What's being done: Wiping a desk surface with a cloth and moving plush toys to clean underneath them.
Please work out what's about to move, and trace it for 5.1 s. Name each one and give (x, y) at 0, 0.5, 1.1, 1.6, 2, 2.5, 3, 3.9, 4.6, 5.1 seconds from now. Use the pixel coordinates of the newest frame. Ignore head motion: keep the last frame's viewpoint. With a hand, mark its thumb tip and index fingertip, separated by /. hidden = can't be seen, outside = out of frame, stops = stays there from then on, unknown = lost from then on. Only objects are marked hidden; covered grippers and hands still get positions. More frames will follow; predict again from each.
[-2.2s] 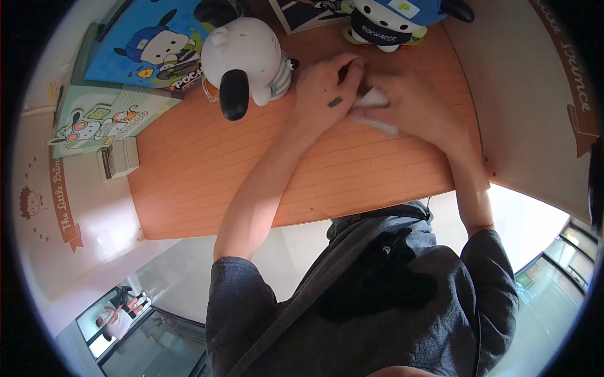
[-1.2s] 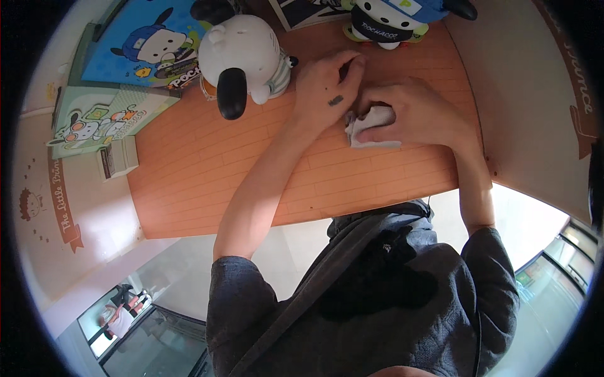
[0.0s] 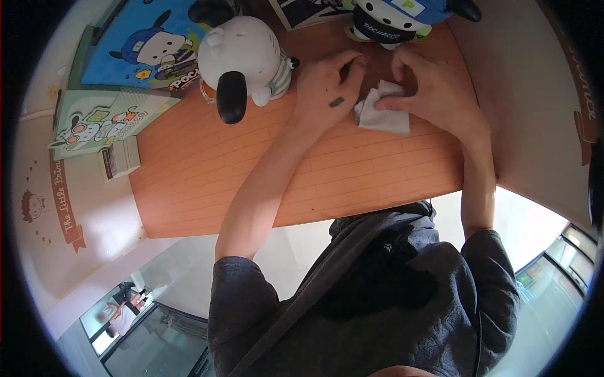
white wiping cloth: (382, 110) (386, 114) (385, 107) (374, 105) (377, 110) (385, 127) (444, 120) hidden (264, 153) (268, 145)
left hand: (359, 63)/(360, 60) (378, 88)/(374, 79) (374, 119)/(372, 102) (369, 106)/(366, 98) (371, 105)/(362, 103) (368, 141)/(387, 126) (431, 137)/(445, 124) (431, 168)/(443, 149) (260, 162)/(250, 148) (269, 167)/(267, 146)
right hand: (388, 100)/(393, 80) (390, 102)/(398, 96) (406, 120)/(397, 103) (397, 109)/(402, 99) (381, 113)/(396, 103) (433, 134)/(435, 132) (464, 142)/(466, 142) (474, 139)/(473, 143) (479, 147)/(478, 153) (478, 149)/(477, 154)

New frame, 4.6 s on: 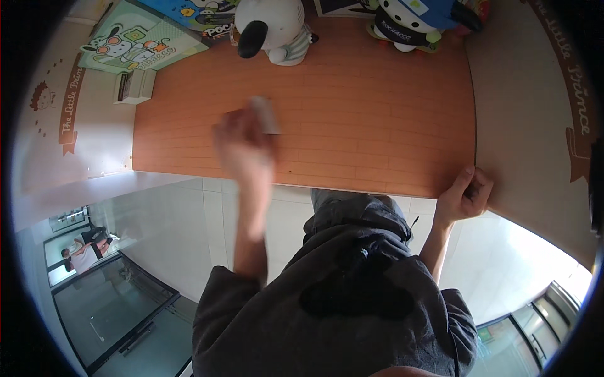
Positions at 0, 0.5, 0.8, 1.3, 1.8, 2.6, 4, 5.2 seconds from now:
white wiping cloth: (264, 115) (270, 107) (199, 120) (408, 135) (171, 93) hidden (153, 83) (150, 88)
left hand: (258, 122)/(253, 107) (265, 128)/(269, 107) (192, 130)/(191, 121) (395, 164)/(411, 144) (166, 93)/(167, 97) (155, 79)/(155, 81) (154, 81)/(154, 84) (151, 90)/(151, 92)
right hand: (469, 165)/(468, 171) (467, 167)/(466, 171) (464, 164)/(463, 171) (466, 165)/(464, 171) (464, 169)/(462, 177) (465, 169)/(463, 175) (472, 167)/(469, 170) (463, 160)/(462, 161)

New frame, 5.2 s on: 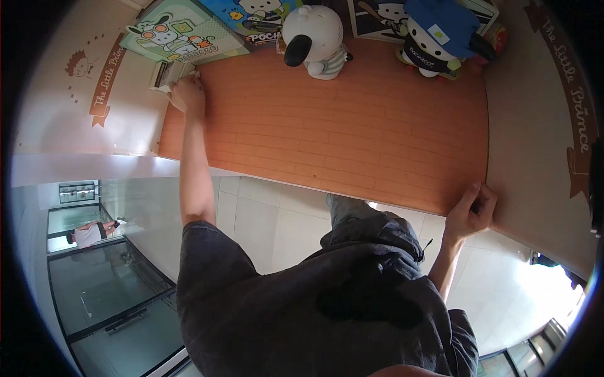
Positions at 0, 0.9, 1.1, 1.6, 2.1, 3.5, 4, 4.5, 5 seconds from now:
white wiping cloth: (193, 76) (194, 76) (224, 73) (411, 111) (454, 165) (474, 146) (448, 182) (447, 144) (460, 195)
left hand: (194, 78)/(193, 80) (198, 74)/(195, 76) (227, 75)/(224, 77) (403, 125)/(406, 109) (434, 191)/(458, 170) (454, 192)/(484, 170) (429, 229)/(453, 211) (446, 191)/(458, 172) (449, 237)/(467, 217)
right hand: (475, 184)/(474, 185) (475, 183)/(473, 185) (476, 187)/(474, 189) (469, 183)/(469, 187) (467, 190)/(467, 194) (466, 205)/(464, 214) (473, 226)/(470, 227) (471, 241)/(459, 234) (463, 290)/(452, 274)

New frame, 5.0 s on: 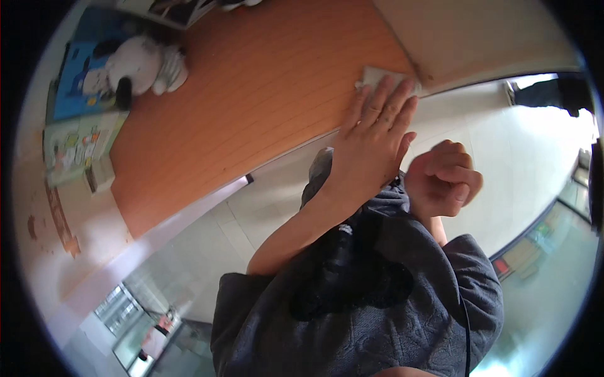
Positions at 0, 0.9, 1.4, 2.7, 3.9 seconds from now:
white wiping cloth: (387, 82) hidden hidden (338, 92) (308, 91)
left hand: (409, 133)/(413, 99) (140, 235)/(133, 229) (163, 187)/(163, 174) (253, 34)/(257, 28) (255, 27)/(266, 25)
right hand: (461, 185)/(435, 175) (372, 120)/(356, 123) (351, 127)/(338, 128) (353, 88)/(353, 75) (326, 105)/(312, 89)

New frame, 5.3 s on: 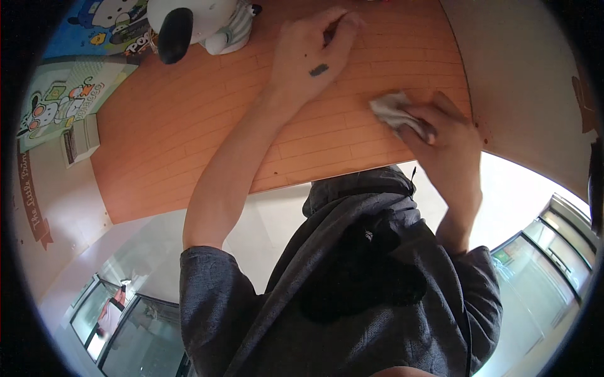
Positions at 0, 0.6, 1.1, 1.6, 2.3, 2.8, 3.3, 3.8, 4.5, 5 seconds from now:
white wiping cloth: (398, 113) (407, 91) (411, 115) (395, 81) (388, 145) (367, 99) (370, 140) (390, 95) (404, 42) (386, 48)
left hand: (355, 23)/(361, 24) (346, 26)/(353, 28) (330, 11)/(338, 17) (329, 12)/(338, 17) (330, 14)/(339, 19) (332, 7)/(341, 16) (330, 15)/(341, 18) (336, 13)/(346, 18) stops
right hand: (408, 131)/(411, 117) (416, 112)/(420, 106) (425, 134)/(426, 124) (405, 105)/(414, 101) (408, 155)/(405, 142) (389, 102)/(392, 85) (402, 117)/(396, 103) (403, 116)/(399, 93) (416, 54)/(396, 44) (400, 61)/(389, 54)

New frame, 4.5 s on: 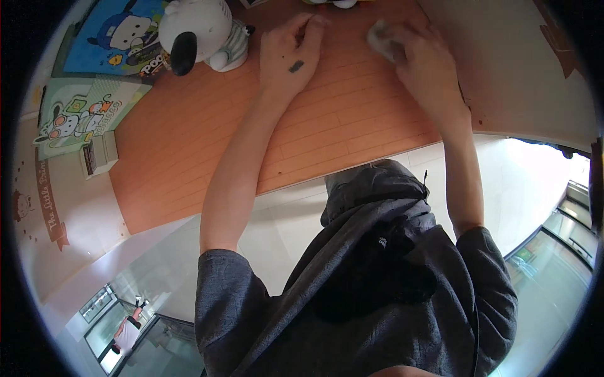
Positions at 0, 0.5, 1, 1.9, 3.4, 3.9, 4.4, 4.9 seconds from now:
white wiping cloth: (384, 41) (370, 51) (330, 76) (318, 147) (328, 69) (325, 73) (322, 86) (327, 113)
left hand: (318, 25)/(326, 28) (321, 26)/(327, 28) (312, 25)/(319, 25) (295, 26)/(311, 27) (293, 22)/(310, 25) stops
right hand: (397, 51)/(377, 45) (384, 61)/(373, 56) (345, 59)/(334, 55) (337, 131)/(331, 130) (337, 79)/(340, 79) (339, 66)/(334, 56) (334, 77)/(327, 67) (336, 95)/(332, 91)

